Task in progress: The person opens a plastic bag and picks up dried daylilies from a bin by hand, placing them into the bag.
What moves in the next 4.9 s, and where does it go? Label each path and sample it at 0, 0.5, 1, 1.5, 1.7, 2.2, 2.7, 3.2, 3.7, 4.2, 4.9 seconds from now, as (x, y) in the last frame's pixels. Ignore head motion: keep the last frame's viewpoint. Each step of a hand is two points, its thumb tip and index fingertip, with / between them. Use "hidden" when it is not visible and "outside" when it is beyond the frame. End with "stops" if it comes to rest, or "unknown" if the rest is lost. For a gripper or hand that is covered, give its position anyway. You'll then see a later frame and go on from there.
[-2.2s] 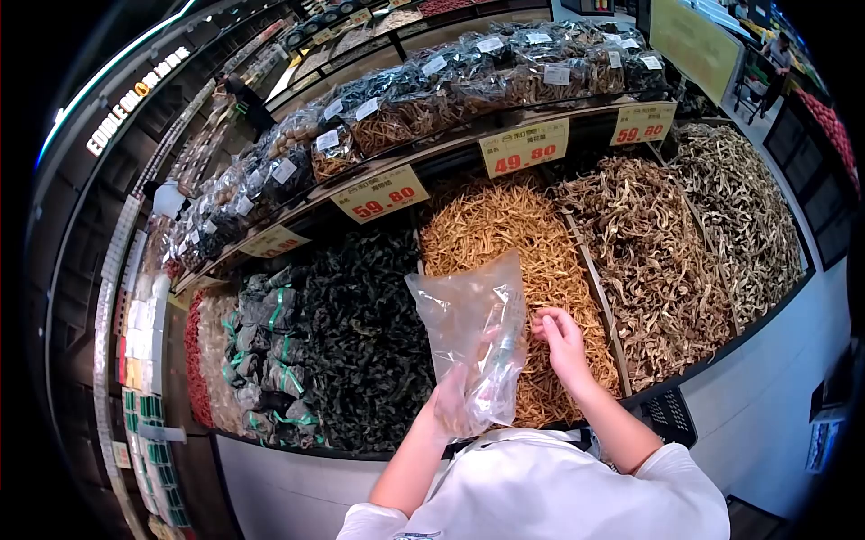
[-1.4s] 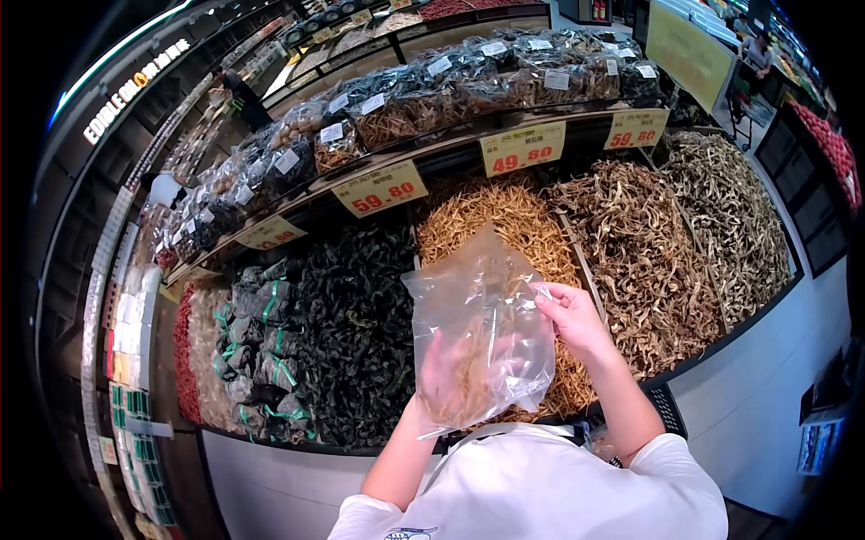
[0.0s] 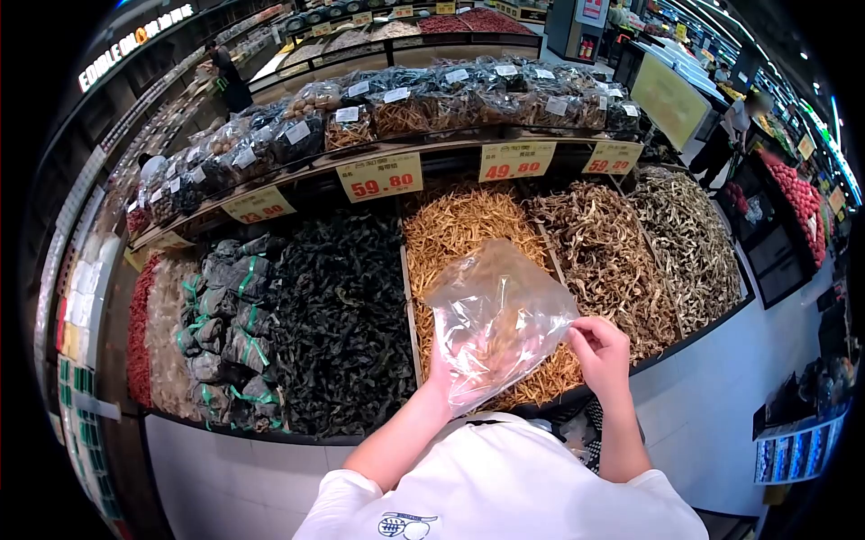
clear plastic bag: (497, 321) (490, 305) (491, 289) (493, 271) (491, 250) (520, 243) (569, 273) (569, 335) (523, 319) (434, 347) (355, 369)
left hand: (454, 303)/(515, 301) (402, 318)/(480, 319) (467, 328)/(496, 327) (480, 350)/(508, 350) (480, 362)/(501, 361) (459, 346)/(469, 344) (474, 377)/(486, 369) (495, 383)/(506, 372) (398, 359)/(441, 356) (377, 397)/(413, 356) (313, 408)/(306, 385)
right hand: (574, 334)/(575, 327) (582, 259)/(580, 251) (585, 259)/(586, 223) (560, 249)/(557, 236) (567, 222)/(563, 205) (604, 199)/(606, 185) (662, 236)/(671, 228) (662, 291)/(660, 313) (616, 312)/(605, 307) (491, 366)/(474, 359) (494, 283)/(495, 268)

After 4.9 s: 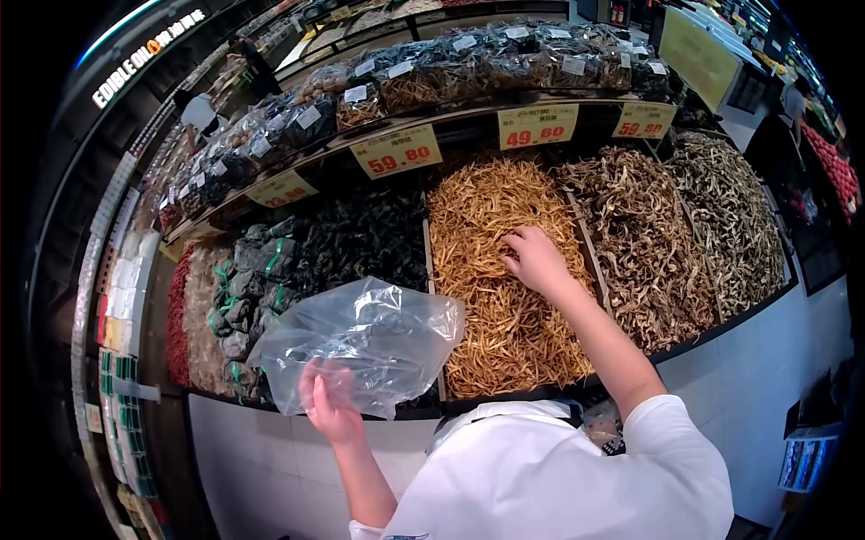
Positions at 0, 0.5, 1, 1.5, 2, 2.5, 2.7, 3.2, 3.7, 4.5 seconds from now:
clear plastic bag: (358, 346) (368, 325) (371, 315) (348, 309) (402, 310) (466, 356) (451, 366) (470, 360) (447, 337) (467, 326)
left hand: (315, 383)/(310, 361) (321, 355)/(316, 338) (334, 342)/(329, 325) (336, 342)/(331, 322) (427, 377)/(416, 343) (415, 441)/(397, 395) (398, 423)/(385, 392) (434, 376)/(434, 374) (392, 360)/(388, 359) (399, 350)/(401, 342)
right hand: (509, 257)/(511, 240) (509, 274)/(511, 242) (514, 286)/(514, 246) (516, 288)/(520, 253) (495, 309)/(452, 327) (433, 325)/(409, 342) (417, 343)/(402, 346) (471, 358)/(468, 349) (547, 289)/(548, 285) (506, 258)/(505, 253)

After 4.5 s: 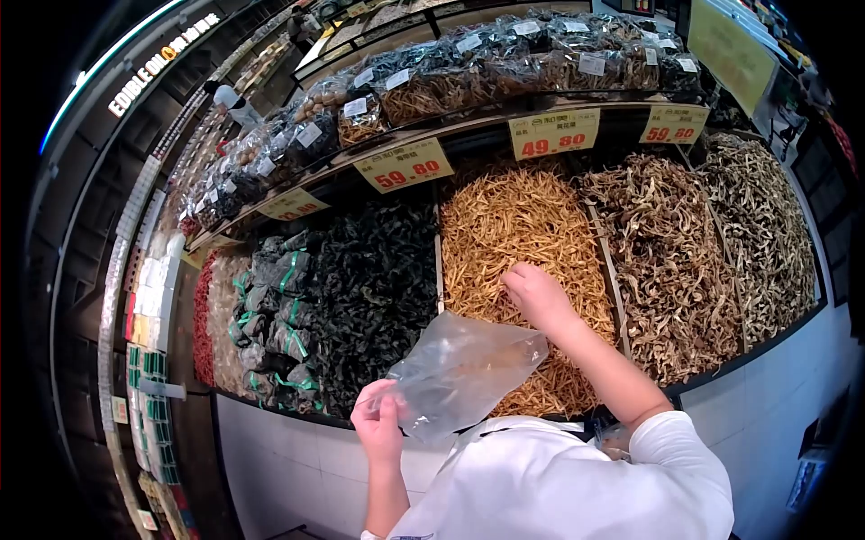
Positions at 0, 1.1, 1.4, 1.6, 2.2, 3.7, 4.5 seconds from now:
clear plastic bag: (459, 371) (473, 377) (481, 381) (478, 381) (477, 386) (437, 392) (439, 394)
left hand: (389, 394)/(392, 384) (458, 385)/(454, 385) (457, 389)/(448, 389) (454, 390)/(446, 400) (457, 398)/(456, 399) (424, 423)/(421, 420) (400, 398)/(397, 399)
right hand: (512, 291)/(510, 286) (526, 390)/(522, 382) (542, 364)/(539, 357) (549, 367)/(545, 359) (533, 385)/(529, 376) (462, 418)/(449, 393) (529, 279)/(540, 241)

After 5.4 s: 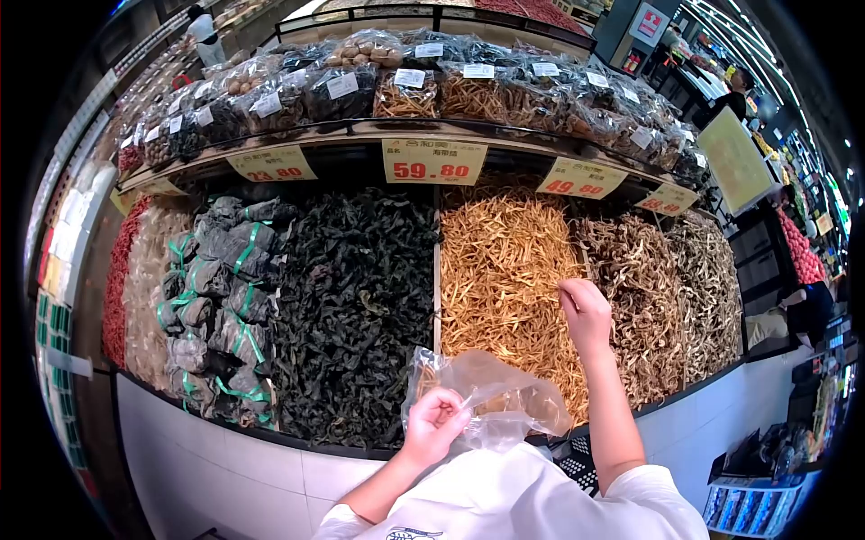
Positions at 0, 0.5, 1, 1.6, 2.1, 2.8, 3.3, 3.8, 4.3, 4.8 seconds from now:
clear plastic bag: (487, 398) (484, 408) (485, 412) (480, 403) (483, 407) (489, 419) (490, 419) (491, 415) stops
pinch of dried daylilies: (556, 290) (594, 337) (505, 420) hidden hidden hidden hidden hidden hidden hidden
pinch of dried daylilies: hidden hidden hidden hidden hidden hidden hidden (544, 296) (600, 304) (561, 401)
right hand: (565, 292)/(565, 283) (610, 336)/(615, 330) (527, 427)/(526, 422) (466, 409)/(464, 400) (464, 406)/(459, 397) (546, 397)/(540, 379) (536, 308)/(540, 279) (551, 297)/(552, 286) (606, 305)/(610, 298) (574, 401)/(581, 391)

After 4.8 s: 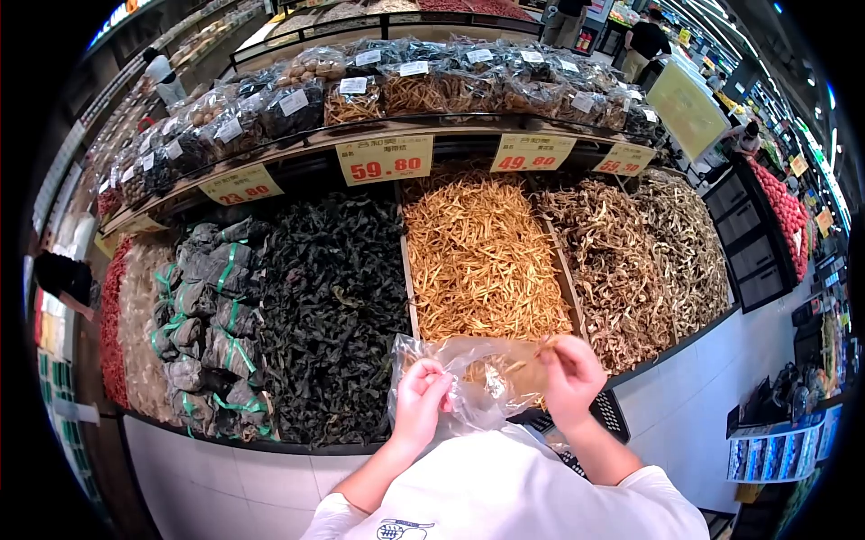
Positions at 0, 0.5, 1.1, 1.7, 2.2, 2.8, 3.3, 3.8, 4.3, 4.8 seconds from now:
clear plastic bag: (473, 381) (470, 386) (476, 398) (491, 400) (489, 393) (502, 381) (499, 380) (495, 377) stops
pinch of dried daylilies: (532, 355) (474, 395) (472, 400) hidden hidden hidden hidden hidden hidden hidden
pinch of dried daylilies: hidden hidden hidden hidden hidden hidden hidden (538, 264) (544, 261) (532, 354)
left hand: (449, 376)/(443, 374) (459, 391)/(453, 388) (450, 401)/(447, 401) (446, 399)/(441, 399) (448, 396)/(444, 398) (456, 386)/(452, 388) (456, 387)/(452, 390) (450, 381)/(447, 384) unknown
right hand: (546, 354)/(550, 342) (475, 393)/(471, 382) (483, 410)/(475, 395) (550, 388)/(545, 380) (499, 409)/(486, 386) (558, 287)/(563, 268) (531, 278)/(536, 267) (538, 269)/(540, 259) (547, 269)/(547, 258) (544, 354)/(542, 340)

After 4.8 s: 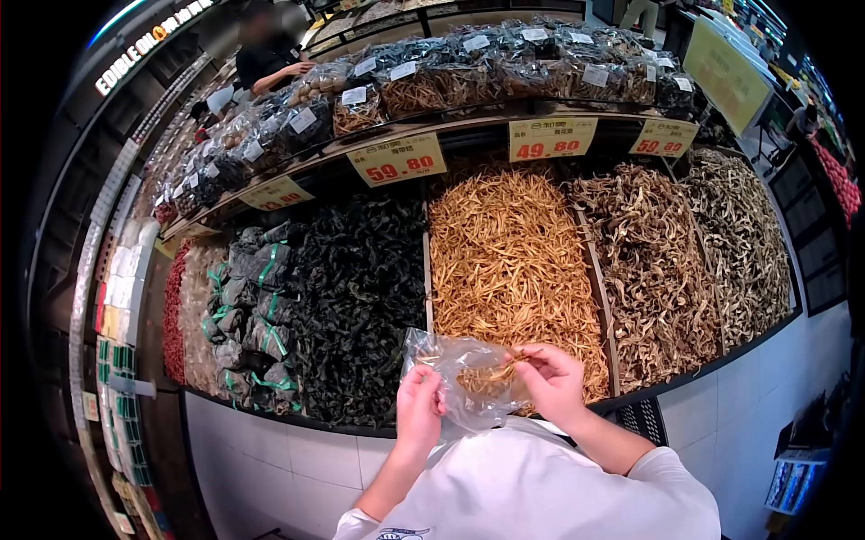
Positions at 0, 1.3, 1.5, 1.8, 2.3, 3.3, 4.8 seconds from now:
clear plastic bag: (466, 379) (463, 379) (456, 374) (456, 375) (452, 380) (471, 385) (454, 407)
left hand: (434, 374)/(432, 373) (438, 381)/(434, 379) (436, 381)/(433, 380) (428, 378)/(426, 379) (424, 378)/(420, 378) (428, 379)/(424, 380) (428, 392)/(426, 394)
right hand: (519, 364)/(518, 350) (457, 386)/(449, 383) (459, 392)/(452, 389) (461, 399)/(452, 393) (478, 416)/(469, 404) (541, 264)/(543, 261) (451, 399)/(449, 394)

